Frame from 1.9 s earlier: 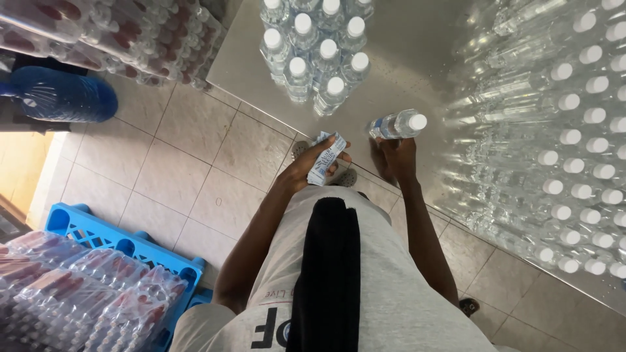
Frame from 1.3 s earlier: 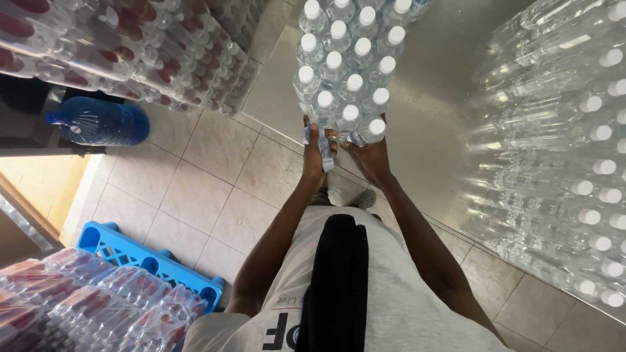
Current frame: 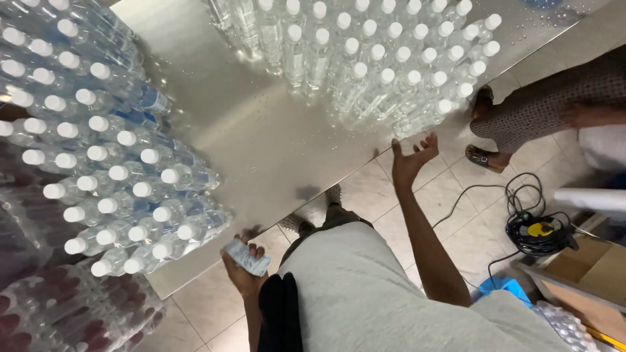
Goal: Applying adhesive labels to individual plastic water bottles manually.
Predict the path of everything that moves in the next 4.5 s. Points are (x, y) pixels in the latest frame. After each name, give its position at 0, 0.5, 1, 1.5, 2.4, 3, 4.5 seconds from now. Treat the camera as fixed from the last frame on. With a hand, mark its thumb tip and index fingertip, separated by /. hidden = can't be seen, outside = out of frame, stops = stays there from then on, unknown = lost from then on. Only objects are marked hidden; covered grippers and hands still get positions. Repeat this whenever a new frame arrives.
stack of blue and white labels: (246, 257) (293, 205) (290, 220) (301, 223) (277, 227) (282, 225) (285, 221)
clear white-capped water bottle: (421, 119) (378, 138) (288, 167) (280, 171) stops
blue and white bottle label: hidden hidden hidden (302, 197) (278, 147) (283, 153) (275, 152)
left hand: (222, 250)/(238, 238) (276, 189)/(301, 175) (268, 204)/(298, 191) (285, 203)/(312, 196) (260, 214)/(284, 200) (265, 210)/(288, 197) (268, 206)/(290, 194)
right hand: (395, 138)/(434, 133) (357, 151)/(381, 131) (282, 179)/(290, 149) (304, 201)/(298, 188) (295, 148)/(284, 144) (291, 143)/(286, 130) (295, 152)/(294, 148)

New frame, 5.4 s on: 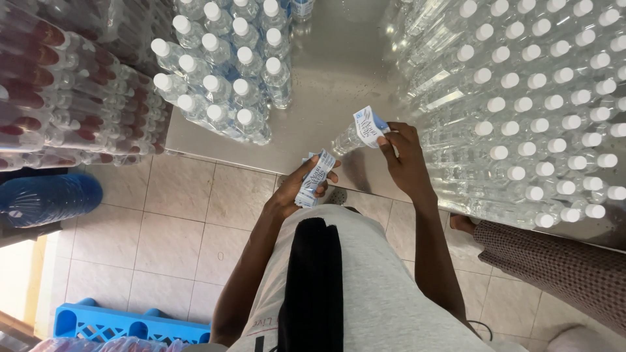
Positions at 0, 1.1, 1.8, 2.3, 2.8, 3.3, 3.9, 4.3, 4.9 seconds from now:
stack of blue and white labels: (315, 179) (307, 179) (277, 184) (287, 175) (319, 169) (330, 180) (340, 187) (330, 184) (309, 183)
clear white-capped water bottle: (354, 137) (352, 133) (316, 114) (276, 109) stops
clear white-capped water bottle: hidden hidden hidden hidden (450, 133) (362, 139) (356, 141) stops
blue and white bottle label: (370, 126) (354, 132) (317, 116) hidden hidden hidden hidden hidden hidden
blue and white bottle label: hidden hidden hidden hidden hidden hidden (355, 172) (373, 157) (364, 133)
left hand: (317, 156)/(338, 165) (307, 156)/(329, 163) (273, 162)/(297, 165) (281, 153)/(307, 156) (313, 147)/(340, 148) (331, 157)/(355, 169) (349, 163)/(364, 183) (333, 163)/(353, 173) (309, 162)/(333, 168)
right hand: (380, 137)/(381, 144) (345, 145)/(367, 121) (309, 128)/(323, 105) (376, 137)/(397, 119) (440, 128)/(480, 123) (357, 145)/(379, 125) (348, 180)/(355, 166) (379, 156)/(387, 145) (360, 151)/(374, 121)

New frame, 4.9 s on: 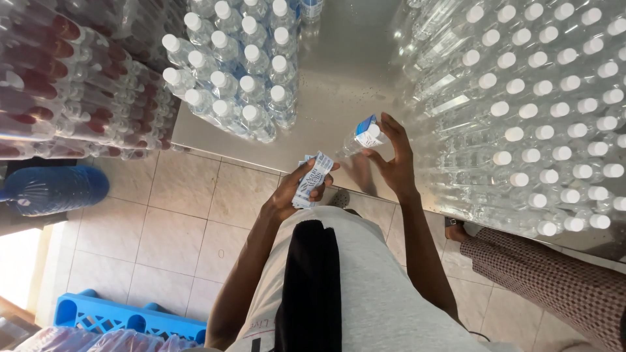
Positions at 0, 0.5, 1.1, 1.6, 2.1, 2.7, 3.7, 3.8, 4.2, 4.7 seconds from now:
stack of blue and white labels: (312, 180) (309, 183) (287, 185) (285, 187) (299, 182) (340, 173) (338, 182) (335, 182) (327, 179) (322, 179)
clear white-capped water bottle: (359, 140) (359, 138) (325, 139) hidden hidden hidden hidden hidden hidden hidden
clear white-capped water bottle: hidden hidden hidden hidden (429, 70) (370, 139) (365, 142) stops
blue and white bottle label: (368, 132) (358, 139) (323, 140) hidden hidden hidden hidden hidden hidden hidden
blue and white bottle label: hidden hidden hidden hidden hidden hidden (361, 171) (360, 171) (377, 138) (373, 133)
left hand: (313, 159)/(336, 166) (308, 164)/(331, 171) (285, 165)/(305, 170) (280, 167)/(305, 169) (298, 162)/(321, 166) (342, 149)/(369, 160) (356, 155)/(358, 183) (350, 153)/(358, 181) (333, 153)/(348, 174) (326, 156)/(343, 175)
right hand: (364, 150)/(379, 121) (347, 152)/(373, 124) (313, 156)/(329, 131) (396, 116)/(419, 96) (417, 77)/(440, 58) (358, 150)/(374, 120) (373, 170)/(378, 160) (377, 166)/(379, 157) (385, 125)/(385, 120) (370, 149)/(388, 127)

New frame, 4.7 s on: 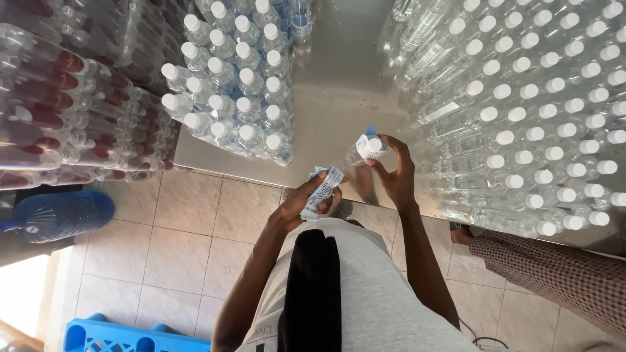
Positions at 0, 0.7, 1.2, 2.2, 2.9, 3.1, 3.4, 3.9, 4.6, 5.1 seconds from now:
stack of blue and white labels: (322, 193) (308, 196) (285, 201) (314, 192) (337, 190) (343, 194) (338, 197) (325, 195) (318, 198) (299, 203)
clear white-capped water bottle: (363, 152) (362, 145) (334, 133) (300, 129) stops
clear white-capped water bottle: hidden hidden hidden (433, 91) (365, 154) (365, 155) (365, 155) (365, 155) (360, 150) (358, 143)
blue and white bottle label: (370, 144) (361, 146) (333, 136) hidden hidden hidden hidden hidden hidden hidden
blue and white bottle label: hidden hidden hidden hidden hidden (359, 179) (355, 185) (379, 144) (359, 151) (357, 145)
left hand: (324, 169)/(342, 187) (306, 177)/(328, 181) (279, 181)/(304, 181) (314, 172)/(337, 176) (341, 169)/(362, 182) (350, 173)/(368, 189) (346, 177)/(364, 192) (327, 176)/(347, 184) (319, 180)/(339, 187) (295, 183)/(320, 188)
right hand: (368, 160)/(384, 137) (352, 160)/(367, 139) (329, 148)/(338, 130) (425, 105)/(459, 76) (363, 176)/(378, 146) (350, 189)/(359, 176) (361, 186)/(367, 171) (391, 140)/(396, 131) (353, 163)/(375, 133) (350, 158)/(366, 136)

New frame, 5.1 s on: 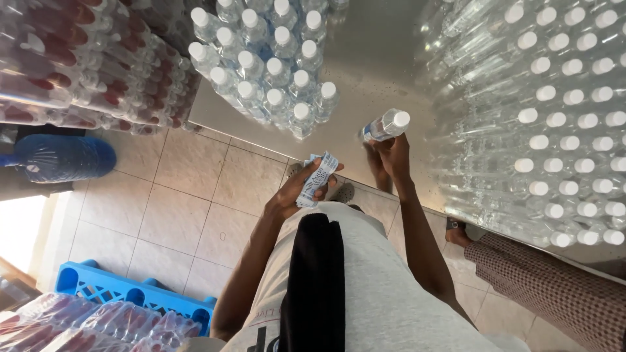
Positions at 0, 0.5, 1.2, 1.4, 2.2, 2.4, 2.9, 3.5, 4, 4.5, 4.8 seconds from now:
stack of blue and white labels: (317, 179) (284, 182) (307, 172) (318, 168) (372, 169) (377, 175) (370, 178) (355, 175) (351, 176) (327, 175) (307, 174)
clear white-capped water bottle: (384, 127) (351, 26) outside stops
clear white-capped water bottle: hidden hidden (472, 34) (442, 47) (403, 149) (412, 146) (412, 146) (412, 146) (402, 142) (394, 123) (366, 66)
blue and white bottle label: (379, 129) (347, 36) hidden hidden hidden hidden hidden hidden hidden hidden hidden
blue and white bottle label: hidden hidden hidden hidden hidden (399, 165) (398, 169) (422, 143) (401, 142) (389, 124) (362, 74)
left hand: (317, 159)/(339, 167) (279, 161)/(307, 161) (308, 150)/(332, 158) (319, 147)/(344, 154) (384, 145)/(396, 170) (391, 150)/(400, 175) (387, 158)/(394, 182) (364, 151)/(378, 174) (361, 154)/(376, 169) (331, 154)/(351, 165) (306, 152)/(331, 158)
right hand: (370, 141)/(390, 121) (336, 52)/(367, 21) (472, 34)/outside (438, 62)/(461, 21) (404, 158)/(412, 135) (387, 169)/(395, 154) (397, 172)/(408, 148) (430, 145)/(431, 132) (397, 155)/(419, 133) (378, 136)/(394, 123) (350, 83)/(371, 65)

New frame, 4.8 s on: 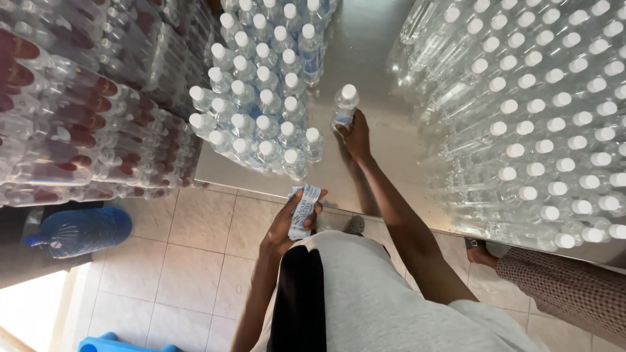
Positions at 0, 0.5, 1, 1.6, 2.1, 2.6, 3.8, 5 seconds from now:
stack of blue and white labels: (304, 211) (304, 216) (329, 204) (354, 206) (354, 208) (349, 204) (339, 207) (303, 208)
clear white-capped water bottle: (344, 108) (320, 72) stops
clear white-capped water bottle: hidden (459, 68) (413, 128) (395, 167) (395, 167) (395, 167) (389, 164) (317, 95)
blue and white bottle label: hidden hidden hidden hidden (374, 193) (420, 147) (388, 164) hidden
left hand: (301, 191)/(325, 193) (302, 196)/(325, 198) (330, 184)/(354, 189) (361, 184)/(368, 197) (361, 189)/(373, 203) (355, 181)/(369, 202) (342, 185)/(361, 196) (299, 188)/(326, 189)
right hand: (335, 124)/(350, 106) (443, 76)/(479, 51) (405, 127)/(420, 97) (372, 195)/(376, 164) (373, 196)/(375, 186) (424, 154)/(433, 140) (380, 176)/(408, 148) (366, 121)/(382, 95)

